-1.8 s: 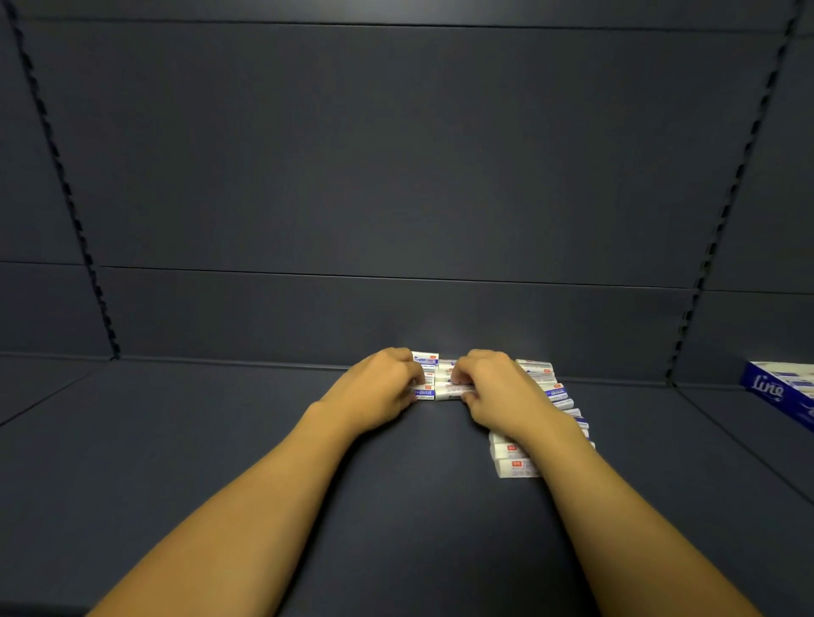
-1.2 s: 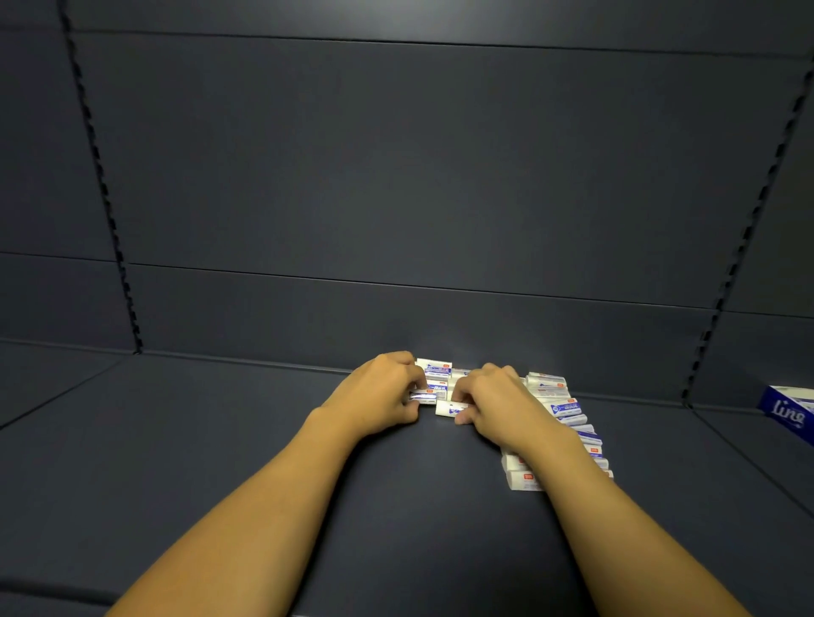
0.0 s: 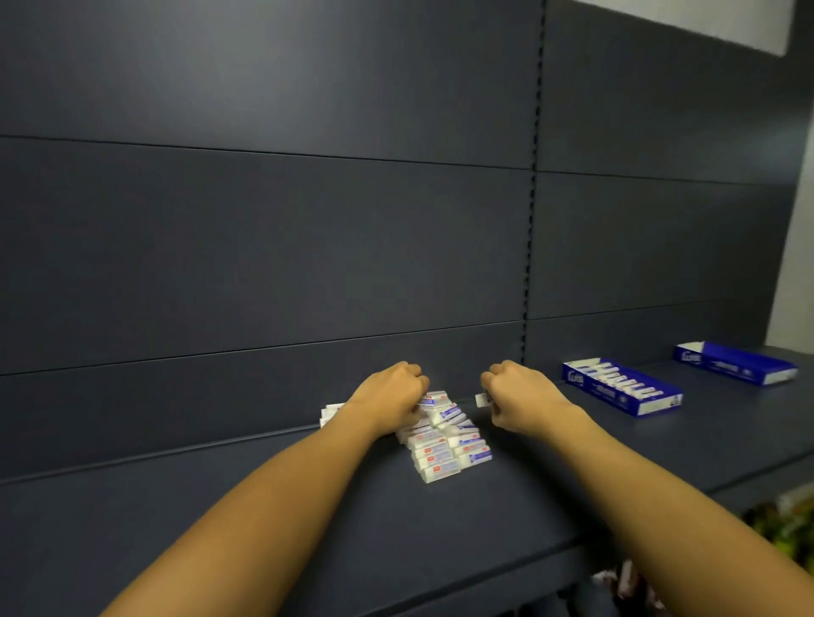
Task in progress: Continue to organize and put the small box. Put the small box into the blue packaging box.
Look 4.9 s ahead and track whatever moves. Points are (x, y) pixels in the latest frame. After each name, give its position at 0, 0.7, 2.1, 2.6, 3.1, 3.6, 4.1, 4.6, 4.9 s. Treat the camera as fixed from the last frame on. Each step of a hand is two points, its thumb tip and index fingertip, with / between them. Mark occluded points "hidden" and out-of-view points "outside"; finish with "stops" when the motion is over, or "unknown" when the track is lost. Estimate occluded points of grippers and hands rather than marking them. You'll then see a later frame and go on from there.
small white eraser box: (428, 407) (564, 406) (606, 355) (597, 367) (600, 373) (597, 378) stops
small white eraser box: (483, 399) (662, 410) (648, 359) (622, 358) (614, 363) (608, 371) stops
left hand: (419, 402)/(418, 390) (553, 408)/(549, 399) (609, 360)/(600, 350) (600, 370)/(590, 360) (603, 372)/(594, 366) (600, 375)/(591, 369) (600, 375)/(592, 369) (584, 364)/(576, 364) (576, 366)/(569, 365)
right hand: (495, 402)/(489, 390) (690, 417)/(683, 409) (657, 364)/(647, 354) (630, 362)/(623, 355) (624, 367)/(615, 360) (617, 373)/(606, 364) (615, 373)/(607, 370) (612, 360)/(601, 357) (610, 365)/(600, 361)

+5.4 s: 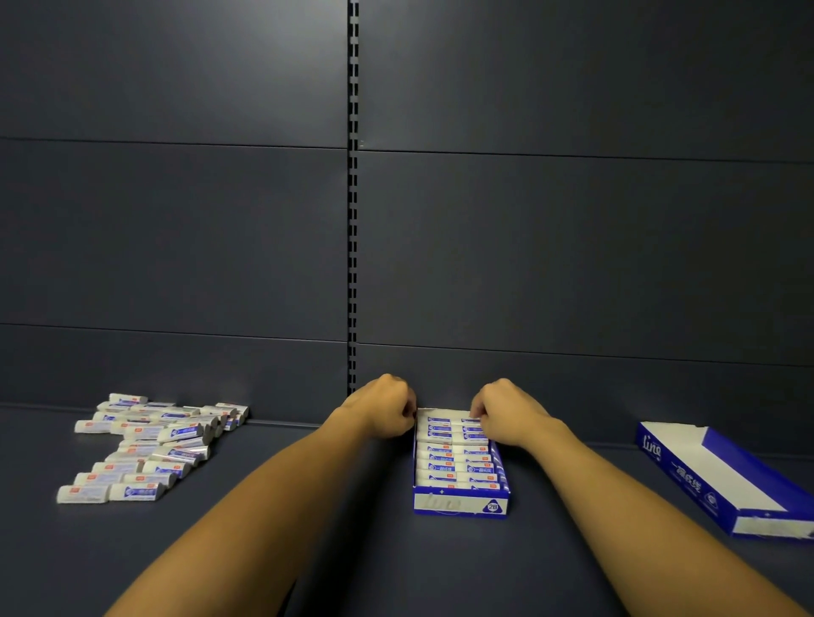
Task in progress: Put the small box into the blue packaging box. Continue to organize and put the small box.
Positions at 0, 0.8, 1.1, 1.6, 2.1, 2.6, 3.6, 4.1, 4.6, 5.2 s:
small white eraser box: (93, 426) (93, 426) (93, 426) (93, 426) (93, 426) (93, 426) (85, 418) (43, 414) (27, 411) (82, 416)
small white eraser box: hidden hidden hidden hidden hidden (100, 429) (86, 426) (73, 433) (43, 433) (95, 426)
left hand: (408, 415)/(409, 411) (224, 449)/(223, 448) (136, 460)/(147, 442) (27, 468)/(48, 455) (5, 461)/(28, 450) (44, 417)/(65, 406) (65, 419)/(67, 415) (25, 422)/(48, 410) (11, 416)/(34, 409) (70, 419)/(90, 410)
right hand: (479, 424)/(473, 417) (358, 433)/(355, 423) (290, 442)/(287, 431) (190, 446)/(196, 437) (157, 428)/(156, 422) (151, 382)/(144, 378) (136, 413)/(124, 419) (114, 421)/(109, 424) (84, 433)/(76, 425) (124, 440)/(128, 427)

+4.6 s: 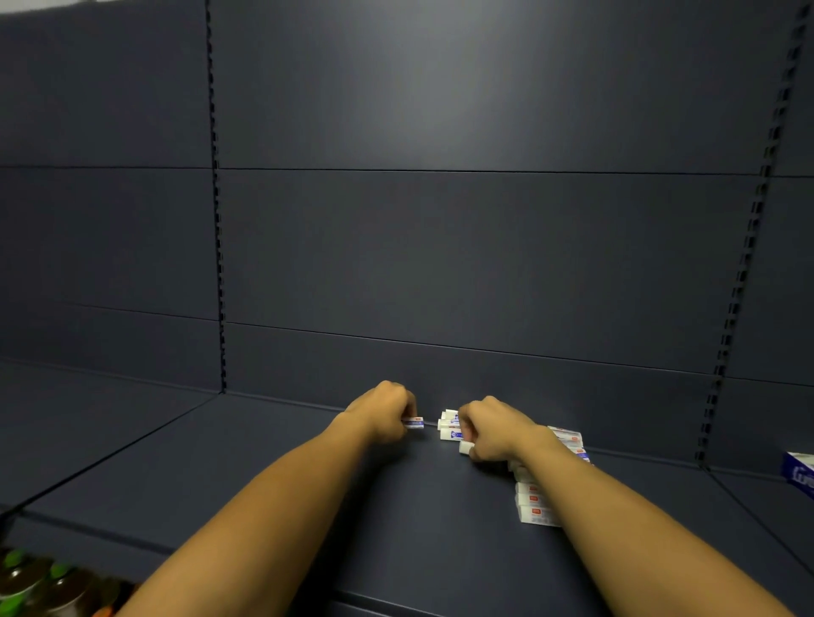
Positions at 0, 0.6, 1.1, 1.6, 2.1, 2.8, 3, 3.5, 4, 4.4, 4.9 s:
small white eraser box: (413, 422) (477, 433) (575, 443) (725, 499) outside outside outside outside outside outside outside
small white eraser box: (467, 448) (535, 447) (646, 480) outside outside outside outside outside outside outside outside
left hand: (397, 425)/(409, 420) (463, 434)/(474, 427) (560, 447)/(570, 439) (701, 502)/(713, 491) outside outside outside outside outside outside outside
right hand: (478, 449)/(472, 440) (543, 462)/(537, 449) (652, 502)/(647, 481) outside outside outside outside outside outside outside outside

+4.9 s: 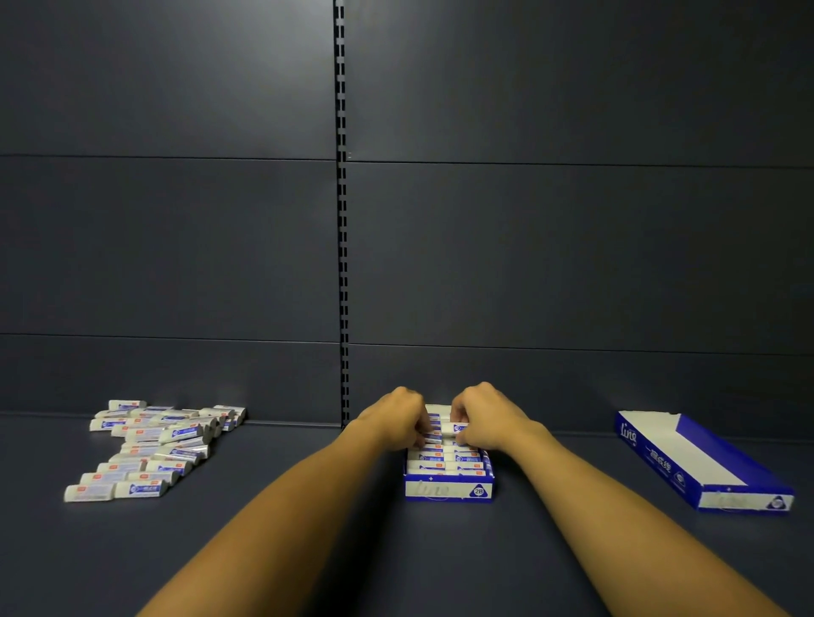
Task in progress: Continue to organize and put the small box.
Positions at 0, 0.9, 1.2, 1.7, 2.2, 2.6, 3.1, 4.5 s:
small white eraser box: (454, 430) (451, 440) (451, 442) (461, 446) hidden hidden hidden hidden
left hand: (422, 436)/(429, 424) (423, 438)/(429, 426) (422, 436)/(429, 425) (413, 421)/(421, 409) (312, 409)/(316, 418) (209, 447)/(206, 455) (23, 488)/(40, 482) (124, 423)/(143, 412)
right hand: (456, 438)/(453, 422) (453, 445)/(451, 428) (456, 443)/(453, 430) (469, 422)/(459, 412) (429, 410)/(420, 406) (338, 434)/(326, 433) (199, 457)/(199, 453) (204, 420)/(185, 412)

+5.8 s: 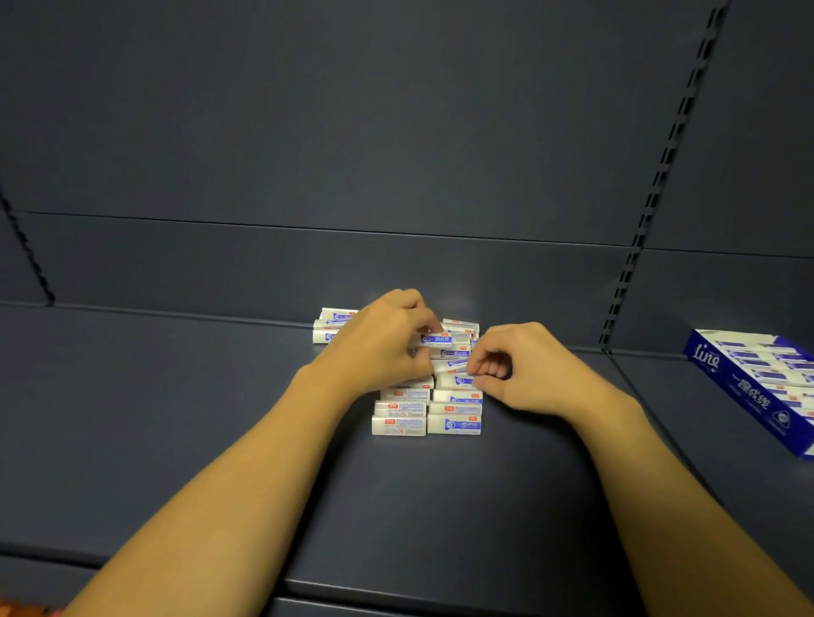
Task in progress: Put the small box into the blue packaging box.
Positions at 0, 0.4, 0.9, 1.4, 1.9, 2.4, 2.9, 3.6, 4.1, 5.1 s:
small white eraser box: (439, 340) (420, 340) (418, 339) (443, 337) (536, 340) (683, 392) (809, 452) outside outside (793, 380)
small white eraser box: (457, 380) (457, 379) (466, 374) (514, 353) (625, 371) outside outside outside outside outside
left hand: (428, 349)/(439, 326) (416, 351)/(432, 330) (416, 351)/(429, 330) (426, 349)/(434, 326) (523, 348)/(533, 328) (653, 395)/(660, 375) (773, 453)/(773, 427) (804, 382)/(791, 356) (800, 368)/(794, 343) (782, 382)/(773, 359)
right hand: (477, 380)/(471, 376) (456, 404)/(459, 384) (465, 382)/(470, 373) (513, 370)/(511, 345) (624, 388)/(619, 367) outside outside outside outside outside/(800, 364)

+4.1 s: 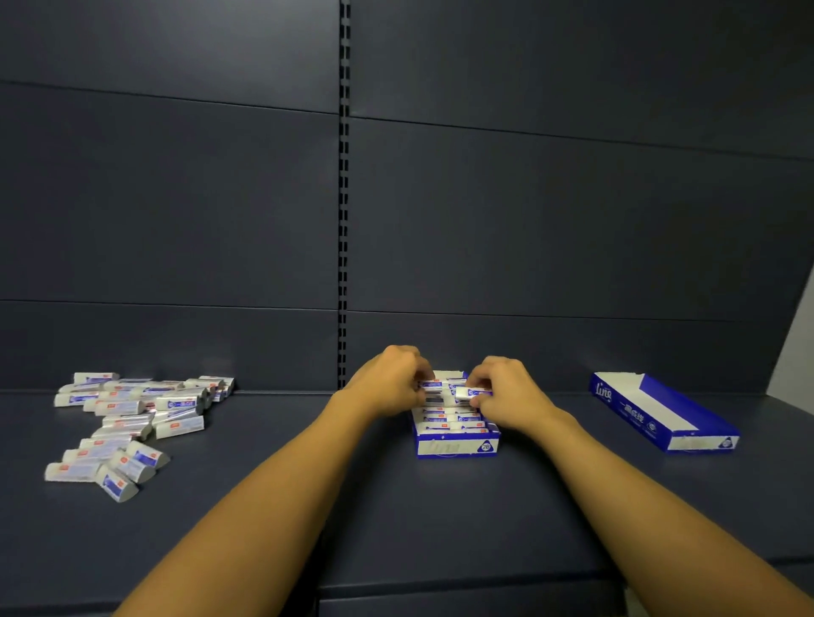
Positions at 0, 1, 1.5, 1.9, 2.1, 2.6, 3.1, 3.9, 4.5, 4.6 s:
small white eraser box: (432, 385) (436, 402) (437, 406) (438, 408) (437, 408) (434, 408) hidden hidden hidden hidden
small white eraser box: (472, 393) (465, 401) (463, 405) (461, 407) (457, 408) (461, 407) hidden hidden hidden hidden
left hand: (425, 392)/(430, 375) (430, 405)/(435, 388) (431, 404)/(439, 390) (430, 402)/(438, 391) (429, 403)/(436, 391) (423, 387)/(423, 379) (326, 388)/(327, 375) (105, 469)/(114, 439) outside outside
right hand: (473, 402)/(466, 388) (458, 409)/(452, 390) (457, 408)/(451, 387) (457, 411)/(454, 393) (456, 409)/(455, 397) (467, 393)/(460, 381) (415, 403)/(404, 391) (294, 450)/(285, 434) (168, 440)/(171, 431) (157, 431)/(161, 418)

